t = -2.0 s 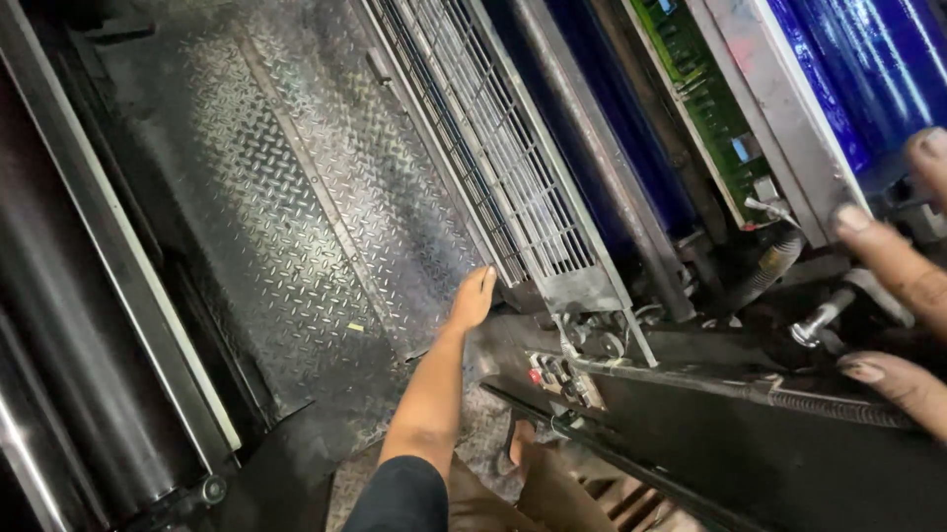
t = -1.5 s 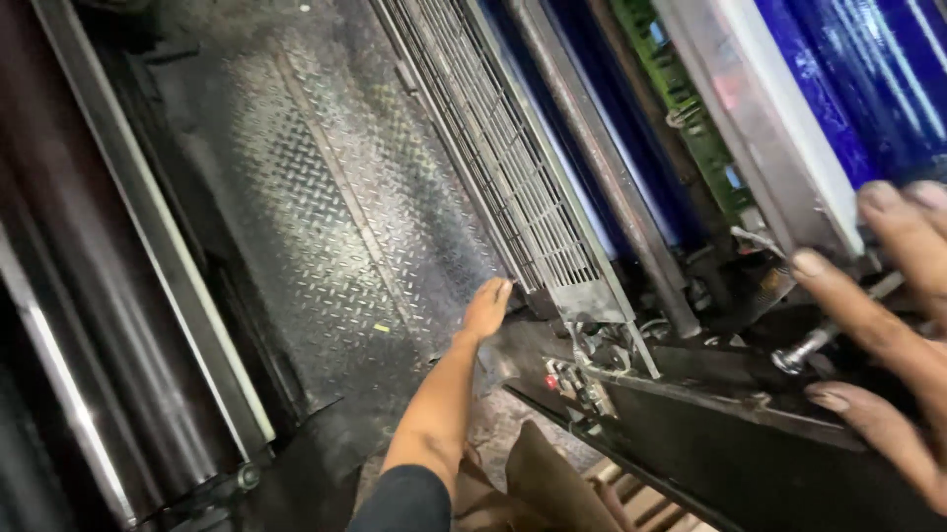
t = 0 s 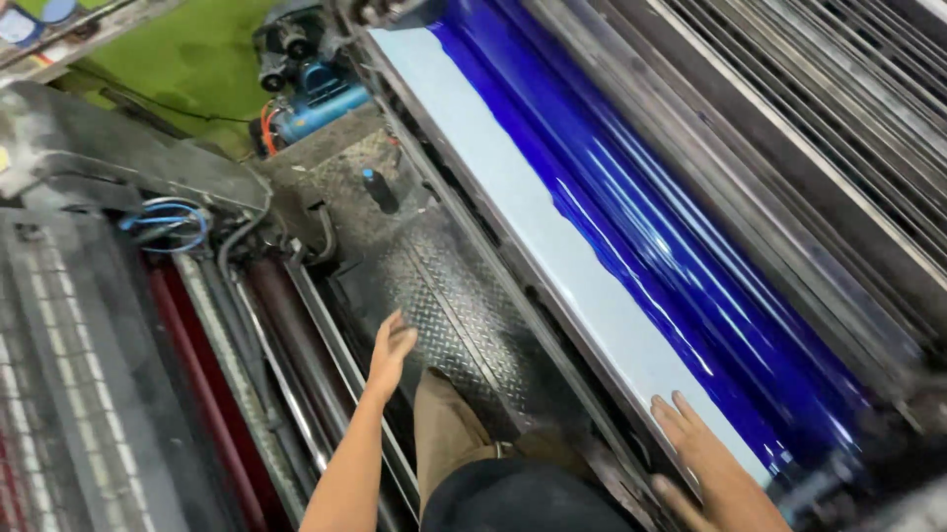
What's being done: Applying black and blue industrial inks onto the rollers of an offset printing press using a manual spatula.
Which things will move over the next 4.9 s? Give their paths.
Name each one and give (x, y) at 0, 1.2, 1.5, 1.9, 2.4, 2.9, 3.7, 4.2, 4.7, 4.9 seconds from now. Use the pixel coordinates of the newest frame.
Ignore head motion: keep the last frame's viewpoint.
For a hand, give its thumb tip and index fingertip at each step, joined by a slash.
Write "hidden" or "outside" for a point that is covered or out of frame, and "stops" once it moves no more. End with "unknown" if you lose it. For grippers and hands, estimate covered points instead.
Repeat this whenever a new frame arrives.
left hand: (413, 332)/(396, 312) (314, 58)/(314, 42) outside outside outside outside outside outside outside (279, 7)/outside
right hand: (654, 488)/(643, 411) outside outside outside outside outside outside outside outside outside

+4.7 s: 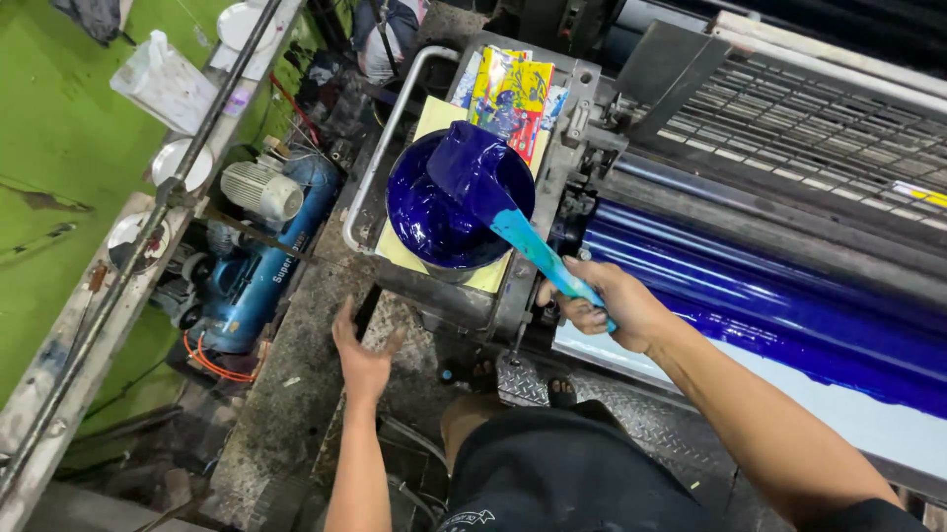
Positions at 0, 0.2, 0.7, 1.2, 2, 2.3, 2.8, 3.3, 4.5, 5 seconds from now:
turquoise ink spatula: (518, 232) (525, 218) (511, 242) (758, 353) outside (911, 378) (801, 309) (828, 292) hidden (453, 133)
left hand: (404, 331)/(350, 293) (401, 356)/(361, 324) (411, 342)/(384, 315) (387, 347)/(377, 347) (415, 382)/(404, 382) (402, 410)/(386, 414) (401, 408)/(387, 412) (420, 399)/(409, 396) (427, 309)/(384, 296) (473, 275)/(386, 207)
right hand: (568, 262)/(550, 302) (574, 260)/(554, 292) (565, 286)/(572, 275) (785, 414)/(783, 403) outside (907, 349)/(925, 357) (811, 280)/(816, 286) (883, 289)/(893, 274) unknown

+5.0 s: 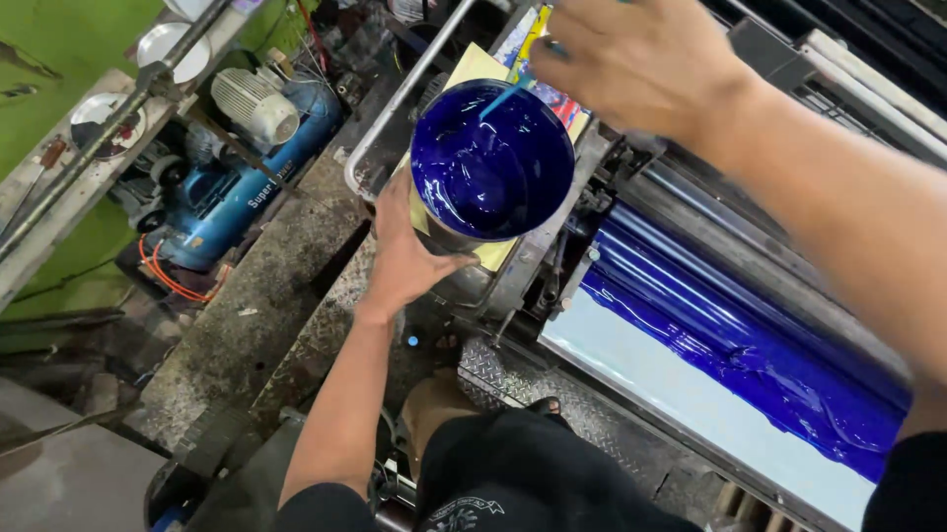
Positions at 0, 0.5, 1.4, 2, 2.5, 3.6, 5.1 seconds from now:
metal can of blue ink: (488, 167) (499, 170) (530, 194) (526, 179) (486, 165) (469, 173) (469, 173)
turquoise ink spatula: (503, 98) (544, 127) (566, 245) (553, 223) (594, 187) (566, 179) (818, 347)
left hand: (479, 256)/(404, 160) (491, 259)/(419, 148) (522, 263)/(460, 163) (513, 258)/(456, 151) (484, 250)/(424, 137) (484, 284)/(400, 207) (481, 321)/(405, 289)
right hand: (591, 55)/(565, 40) (546, 90)/(558, 72) (617, 264)/(627, 261) (593, 262)/(594, 285) (644, 230)/(658, 221) (605, 224)/(623, 219) (861, 365)/(859, 347)

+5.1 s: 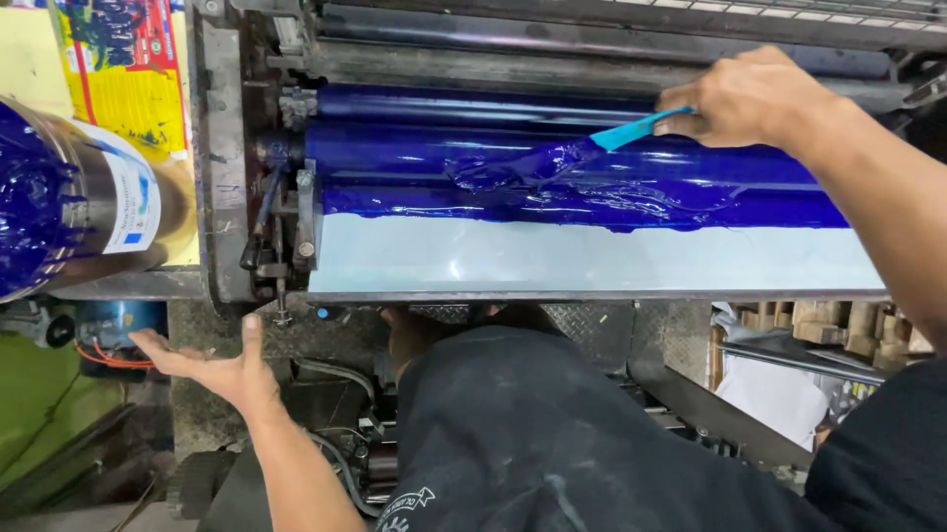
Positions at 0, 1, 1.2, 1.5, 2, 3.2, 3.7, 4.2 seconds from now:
metal can of blue ink: (67, 199) (67, 199) (67, 199) (67, 199) (67, 199) (98, 185) (104, 182) (126, 203)
turquoise ink spatula: (613, 137) (676, 170) (603, 161) (560, 185) (82, 70) outside (23, 127) (205, 212)
left hand: (255, 315)/(138, 338) (245, 300)/(143, 311) (225, 305)/(115, 321) (194, 337)/(84, 362) (142, 274)/outside (138, 269)/outside (149, 276)/outside (143, 269)/outside
right hand: (653, 136)/(656, 112) (739, 178)/(727, 147) (656, 183)/(648, 152) (598, 192)/(582, 219) (186, 36)/outside outside (16, 65)/outside (240, 194)/(245, 167)

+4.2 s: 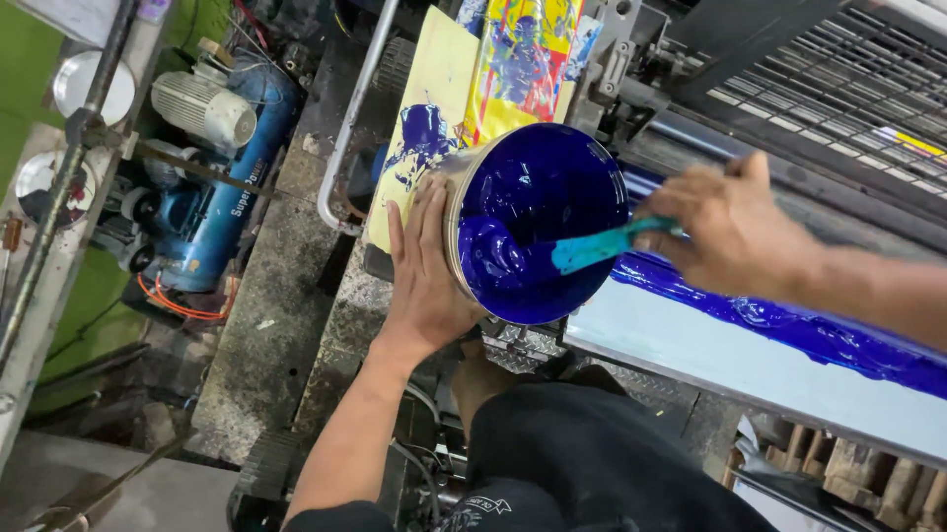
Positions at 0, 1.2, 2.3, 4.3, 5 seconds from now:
metal can of blue ink: (525, 225) (510, 190) (460, 186) hidden hidden
turquoise ink spatula: (580, 251) (603, 210) (583, 187) outside outside
left hand: (514, 283)/(436, 191) (507, 277)/(422, 161) (484, 282)/(369, 223) unknown
right hand: (640, 252)/(640, 229) (678, 234)/(689, 222) (651, 226)/(678, 221) outside outside

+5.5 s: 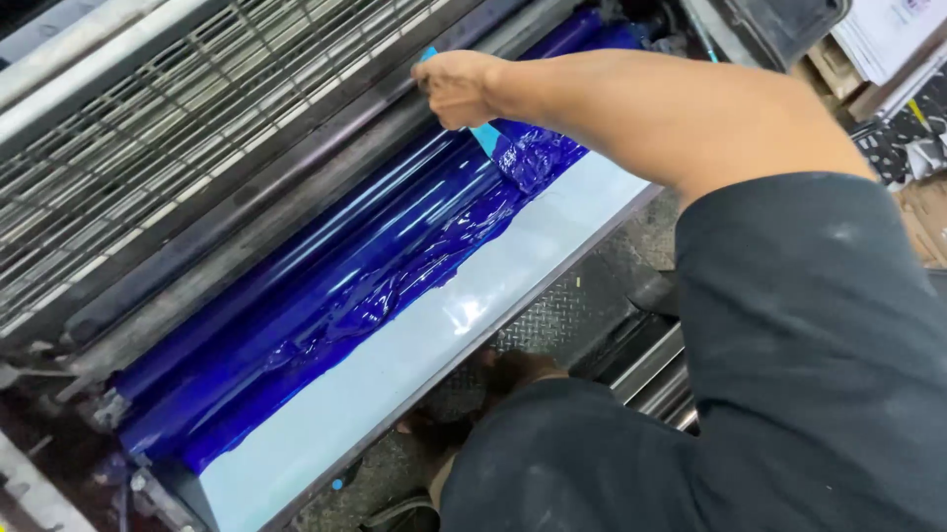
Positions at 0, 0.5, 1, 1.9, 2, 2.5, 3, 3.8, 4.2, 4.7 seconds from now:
turquoise ink spatula: (485, 137) (445, 148) (434, 231) outside outside outside outside outside outside outside
right hand: (466, 107)/(476, 98) (429, 122)/(441, 104) (468, 220)/(475, 199) outside outside outside outside (69, 522)/(130, 479) outside outside/(67, 515)

